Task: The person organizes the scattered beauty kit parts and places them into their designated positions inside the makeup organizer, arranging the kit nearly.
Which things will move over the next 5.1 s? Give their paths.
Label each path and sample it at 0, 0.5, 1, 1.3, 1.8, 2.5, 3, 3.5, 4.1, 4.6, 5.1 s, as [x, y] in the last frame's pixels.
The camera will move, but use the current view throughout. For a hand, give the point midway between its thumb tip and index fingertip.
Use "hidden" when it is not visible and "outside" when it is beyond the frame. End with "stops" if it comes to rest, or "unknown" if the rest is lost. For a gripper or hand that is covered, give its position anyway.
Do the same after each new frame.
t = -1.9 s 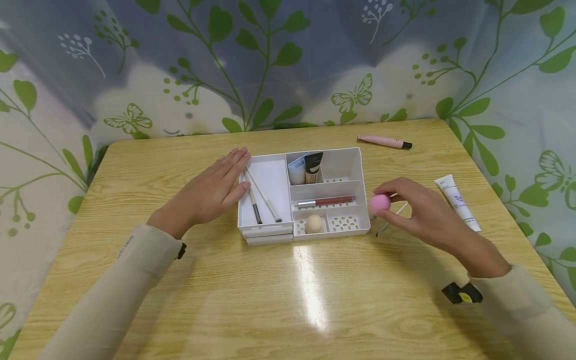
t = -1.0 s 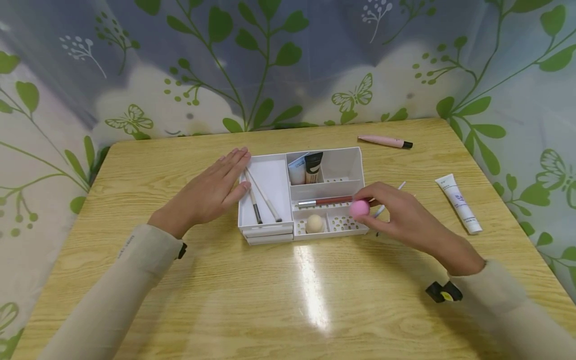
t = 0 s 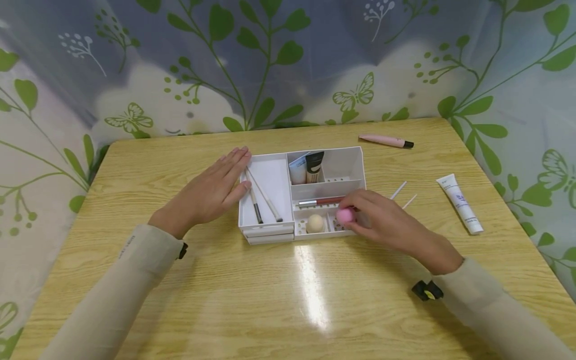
right hand: [340, 216] [338, 217] [338, 217] [339, 217] [339, 218] [344, 212] [353, 205] [375, 194] [404, 182] [416, 180] [423, 182]

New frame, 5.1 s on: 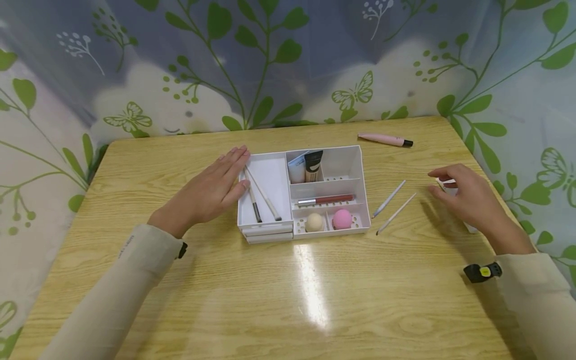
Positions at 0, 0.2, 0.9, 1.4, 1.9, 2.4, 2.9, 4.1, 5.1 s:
white cream tube: [454, 196] [455, 198] [461, 204] [458, 202] [453, 194] [447, 183] [429, 173] [385, 142] [345, 152]
right hand: [422, 181] [424, 183] [440, 187] [441, 188] [438, 180] [434, 170] [420, 162] [380, 137] [343, 146]

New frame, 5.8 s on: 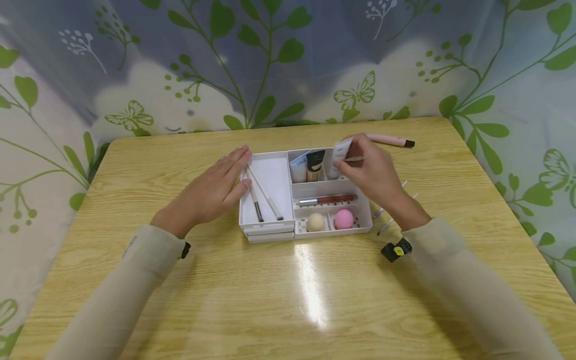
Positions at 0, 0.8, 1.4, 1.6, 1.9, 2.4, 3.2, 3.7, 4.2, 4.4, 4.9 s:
right hand: [336, 158] [331, 160] [334, 155] [336, 154] [340, 150] [360, 139] [399, 134] [403, 141] [400, 144] [397, 146] [390, 143]

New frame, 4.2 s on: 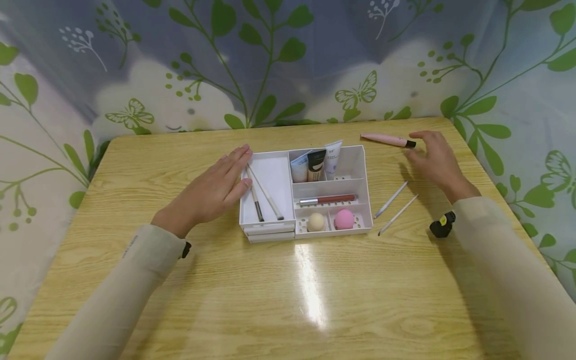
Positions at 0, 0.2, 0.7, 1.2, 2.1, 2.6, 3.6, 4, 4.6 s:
pink tube with black cap: [388, 140] [388, 140] [388, 139] [389, 141] [389, 152] [388, 153] [392, 149] [401, 136] [413, 131]
right hand: [402, 144] [398, 146] [391, 143] [389, 149] [396, 158] [389, 155] [388, 150] [395, 141] [404, 132]

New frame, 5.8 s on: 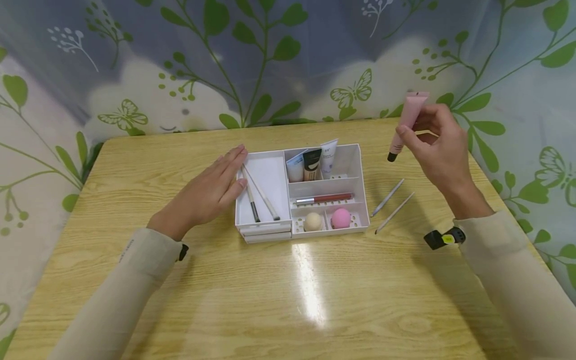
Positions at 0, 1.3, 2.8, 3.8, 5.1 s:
pink tube with black cap: [405, 125] [359, 143] [353, 150] [348, 158] [350, 158]
right hand: [398, 124] [355, 143] stops

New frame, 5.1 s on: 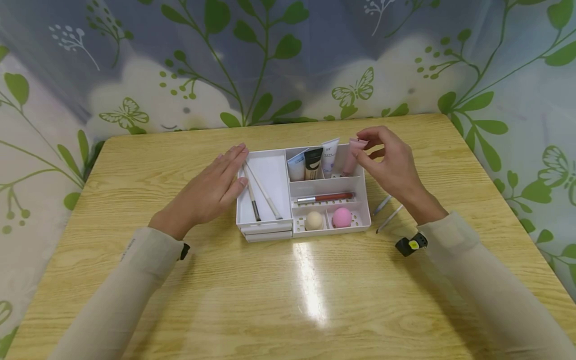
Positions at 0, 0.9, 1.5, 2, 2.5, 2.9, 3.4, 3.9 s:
right hand: [353, 145] [368, 148] [383, 157] [389, 170] [387, 194] [390, 198] [391, 204] [392, 206]

